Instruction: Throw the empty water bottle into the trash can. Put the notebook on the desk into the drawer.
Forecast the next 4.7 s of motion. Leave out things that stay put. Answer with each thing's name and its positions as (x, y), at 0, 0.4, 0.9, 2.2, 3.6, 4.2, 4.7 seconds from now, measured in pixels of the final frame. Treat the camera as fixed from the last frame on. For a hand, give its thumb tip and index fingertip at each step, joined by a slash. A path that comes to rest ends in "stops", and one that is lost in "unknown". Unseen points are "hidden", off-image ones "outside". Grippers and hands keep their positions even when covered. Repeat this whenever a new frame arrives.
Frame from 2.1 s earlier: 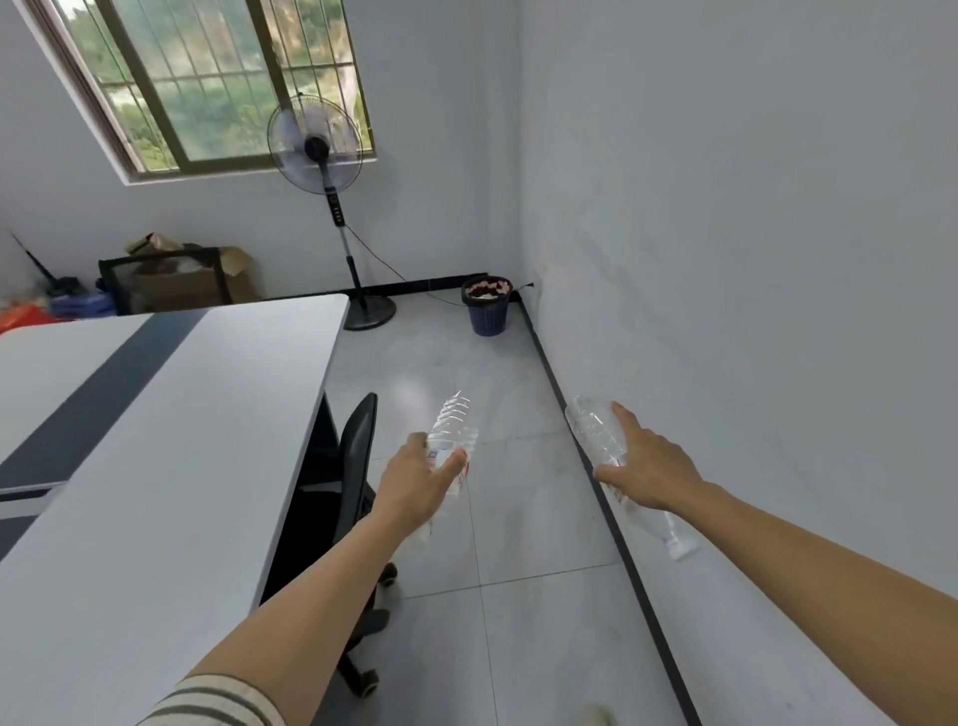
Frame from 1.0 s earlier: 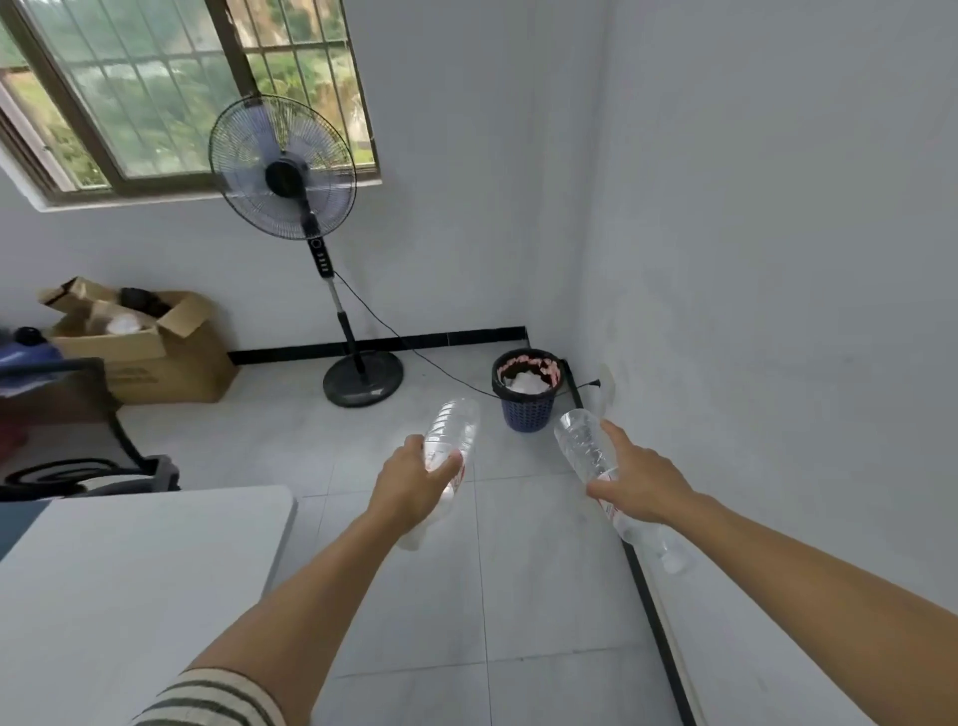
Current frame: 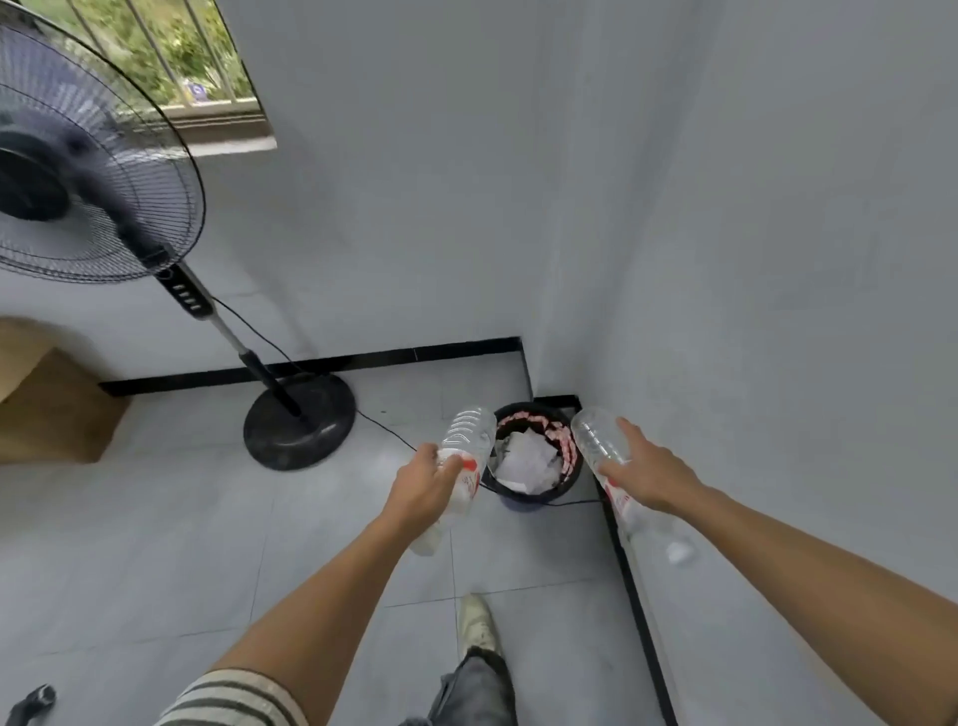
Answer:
clear plastic water bottle: (460, 472) (482, 392) (502, 420) (522, 375) hidden hidden hidden
clear plastic water bottle: (615, 476) (581, 399) (550, 425) (535, 380) hidden hidden hidden
left hand: (465, 457)/(449, 457) (481, 381)/(469, 380) (505, 410)/(494, 416) (514, 371)/(514, 378) unknown
right hand: (598, 462)/(616, 416) (567, 395)/(593, 379) (549, 417)/(558, 422) (568, 391)/(570, 394) unknown

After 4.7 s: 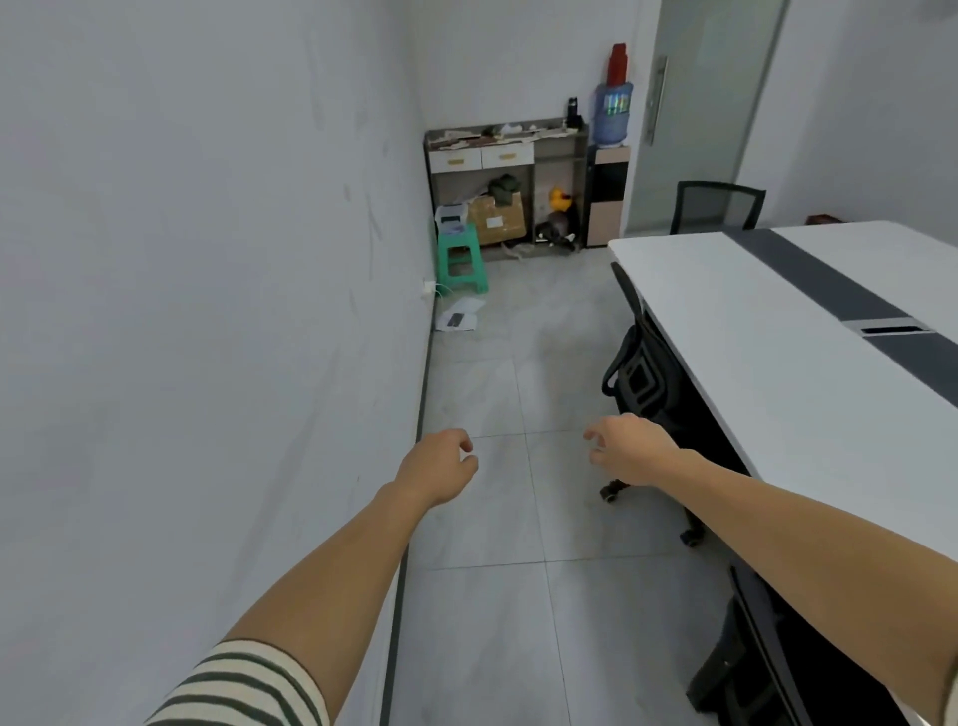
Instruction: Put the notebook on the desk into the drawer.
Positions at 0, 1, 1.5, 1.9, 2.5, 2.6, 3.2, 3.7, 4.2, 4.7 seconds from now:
left hand: (472, 457)/(468, 450) (509, 236)/(507, 239) (512, 203)/(510, 205) (516, 171)/(515, 174) (528, 155)/(527, 157) (524, 154)/(522, 156) (517, 138)/(515, 141) (514, 137)/(513, 139) (502, 150)/(502, 153) (499, 157)/(502, 155)
right hand: (589, 453)/(585, 437) (562, 240)/(563, 238) (552, 204)/(552, 204) (555, 173)/(556, 174) (557, 151)/(558, 152) (550, 151)/(551, 151) (542, 138)/(541, 140) (536, 136)/(535, 137) (520, 135)/(520, 134) (519, 143)/(521, 144)

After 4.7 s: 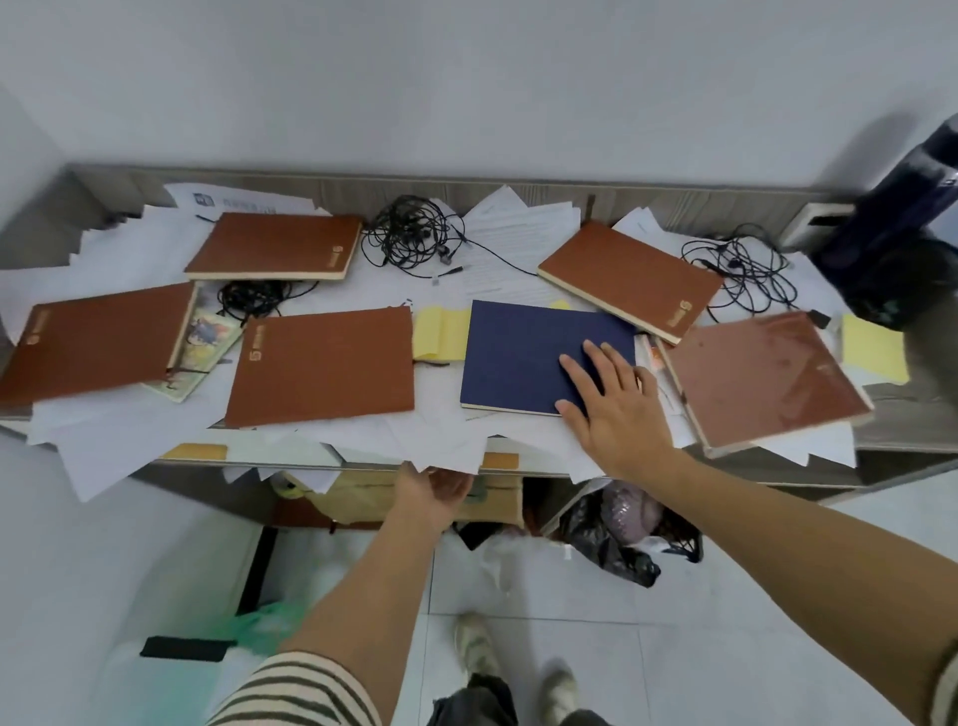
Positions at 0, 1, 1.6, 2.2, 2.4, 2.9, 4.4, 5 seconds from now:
white drawer with orange handle: (479, 460) (471, 546) (477, 572) (493, 524) stops
brown notebook with gold logo: (629, 280) (629, 280) (629, 280) (629, 280) (629, 280) (626, 287) (554, 361) (554, 361)
glossy brown notebook: (760, 379) (760, 379) (760, 379) (760, 379) (760, 379) (760, 379) (741, 378) (797, 270)
left hand: (431, 455)/(447, 451) (430, 529)/(427, 540) (437, 577)/(441, 614) (452, 430)/(448, 443) (520, 374)/(515, 378) (551, 356)/(523, 324) (565, 342)/(539, 350) (565, 337)/(558, 329)
right hand: (563, 401)/(571, 365) (567, 400)/(568, 354) (567, 405)/(570, 360) (626, 375)/(626, 363) (706, 328)/(706, 321) (690, 285)/(710, 289) (768, 380)/(823, 374) (875, 220)/(874, 246)

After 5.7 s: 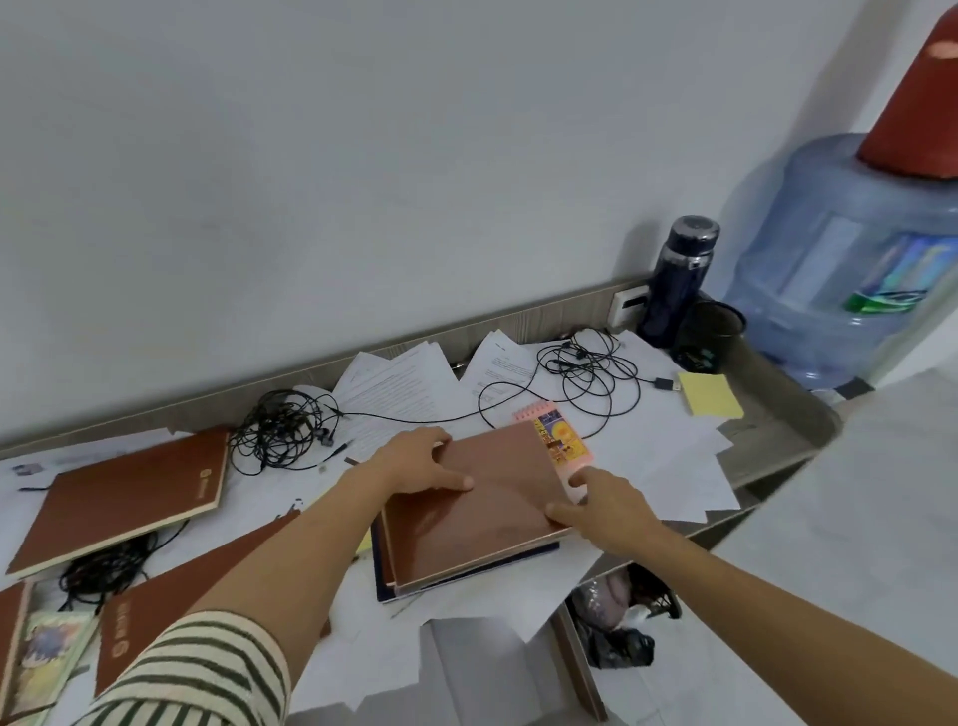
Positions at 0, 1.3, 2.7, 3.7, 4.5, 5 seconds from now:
white drawer with orange handle: (479, 696) (479, 696) outside outside outside hidden
navy blue notebook: (467, 569) (411, 407) hidden hidden hidden hidden
brown notebook with gold logo: (449, 573) (416, 425) hidden hidden hidden hidden
glossy brown notebook: (476, 503) (427, 494) (393, 714) (359, 701) stops
brown notebook with gold logo: (187, 599) (187, 599) (187, 599) (187, 599) (224, 616) (192, 601)
left hand: (473, 482)/(449, 435) (396, 537)/(387, 475) outside outside (80, 713)/outside (72, 640)/(77, 627)
right hand: (544, 507)/(569, 483) (447, 518)/(440, 449) (385, 716)/outside outside (212, 617)/(214, 531) (169, 556)/(201, 537)

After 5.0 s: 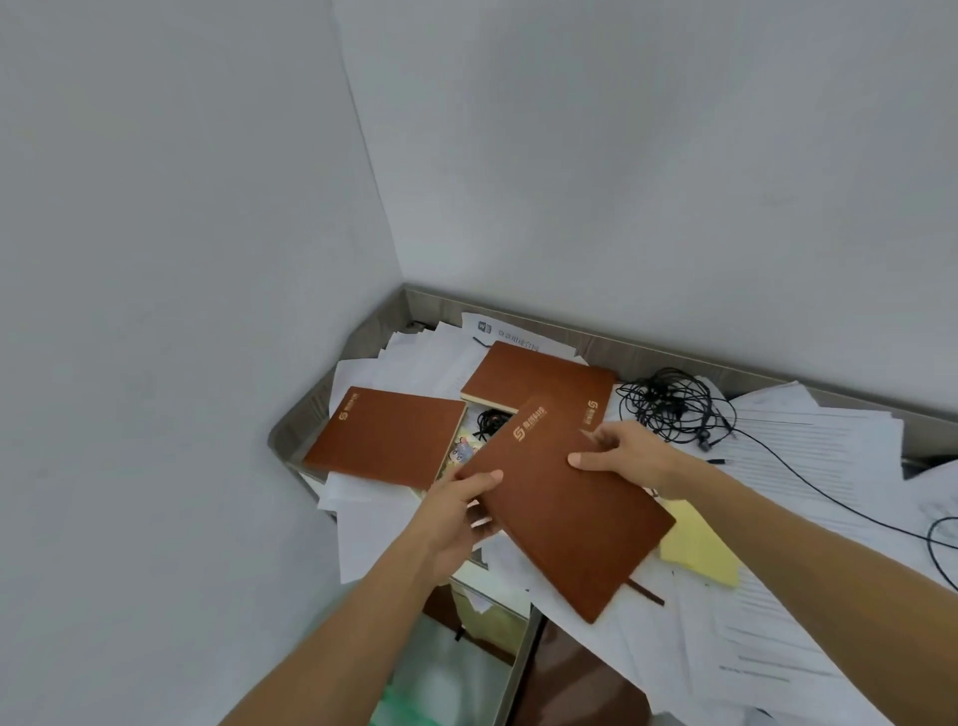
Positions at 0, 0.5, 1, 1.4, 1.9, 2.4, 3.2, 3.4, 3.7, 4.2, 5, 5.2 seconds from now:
brown notebook with gold logo: (564, 504) (471, 484) (455, 510) (415, 508) (433, 597) (418, 621) (492, 590) (495, 588) (447, 482) (573, 385) (603, 679) outside
brown notebook with gold logo: (540, 380) (545, 384) (507, 359) (508, 485) (421, 507) (404, 522) (495, 509) (458, 519) (459, 477) (579, 398) (609, 662) outside
brown notebook with gold logo: (386, 437) (386, 437) (386, 437) (386, 437) (386, 437) (380, 409) (551, 398) (519, 487) (524, 476) (573, 461) (623, 560) (634, 676)
left hand: (505, 477)/(501, 466) (405, 456)/(417, 450) (392, 472)/(411, 469) (383, 463)/(417, 478) (380, 491)/(392, 493) (365, 509)/(377, 510) (440, 439)/(474, 464) (447, 434)/(485, 461) (487, 450)/(483, 435) (523, 470)/(531, 413) (518, 461)/(547, 533) (507, 569)/(510, 618)
right hand: (567, 459)/(584, 457) (575, 412)/(568, 433) (553, 364)/(553, 364) (507, 392)/(497, 409) (446, 411)/(452, 404) (401, 399)/(421, 401) (588, 394)/(583, 392) (549, 491)/(557, 496) (539, 501)/(554, 472) (602, 480)/(596, 437) (641, 540)/(626, 559) (650, 661)/(633, 682)

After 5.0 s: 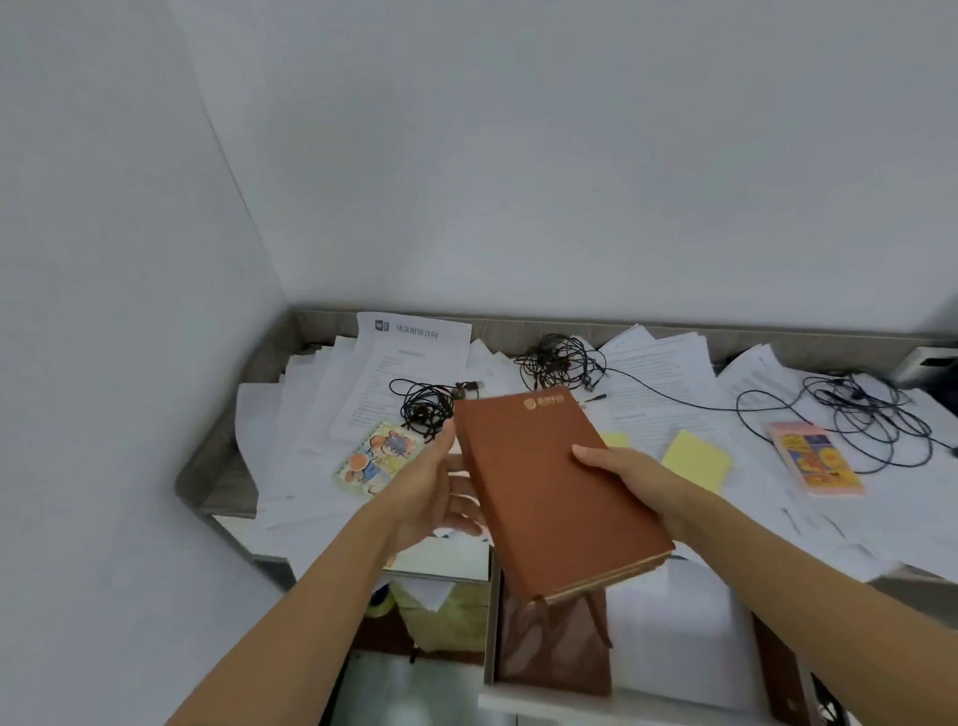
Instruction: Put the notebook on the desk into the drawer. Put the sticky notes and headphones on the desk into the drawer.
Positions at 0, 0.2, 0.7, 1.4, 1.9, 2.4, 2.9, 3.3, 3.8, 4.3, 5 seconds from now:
white drawer with orange handle: (644, 710) (644, 710) (630, 707) (616, 706) (628, 681) stops
brown notebook with gold logo: (569, 581) (616, 682) outside hidden hidden hidden hidden hidden hidden hidden hidden
brown notebook with gold logo: (569, 569) (612, 665) outside hidden hidden hidden hidden hidden hidden hidden hidden
brown notebook with gold logo: (557, 489) (590, 582) (649, 687) (543, 619) (533, 632) (533, 632) (533, 632) (533, 632) (533, 632) hidden hidden
yellow sticky note pad: (614, 443) (614, 443) (614, 443) (614, 443) (614, 443) (614, 443) (634, 465) (645, 463) (647, 470) (741, 452) (795, 453)
yellow sticky note pad: (696, 461) (696, 461) (696, 461) (696, 461) (696, 461) (696, 461) (695, 467) (685, 431) (650, 457) (739, 436) (794, 440)
pink and orange cartoon notepad: (814, 457) (814, 457) (814, 457) (814, 457) (814, 457) (814, 457) (814, 457) (814, 457) (814, 457) (799, 469) (798, 466)
left hand: (460, 423)/(496, 481) (469, 526)/(480, 571) (500, 707)/(493, 685) (492, 709)/(498, 711) (487, 636)/(479, 639) (579, 481)/(568, 488) (632, 475)/(597, 456) (615, 441)/(623, 447) (641, 457)/(625, 450) (727, 439)/(727, 434) (790, 441)/(771, 426)
right hand: (571, 455)/(563, 479) (600, 542)/(591, 572) (669, 664)/(663, 681) (572, 587)/(589, 589) (625, 629)/(635, 639) (730, 487)/(730, 470) (693, 479)/(714, 459) (707, 420)/(692, 420) (703, 428)/(707, 419) (816, 456)/(835, 454) (850, 444)/(844, 443)

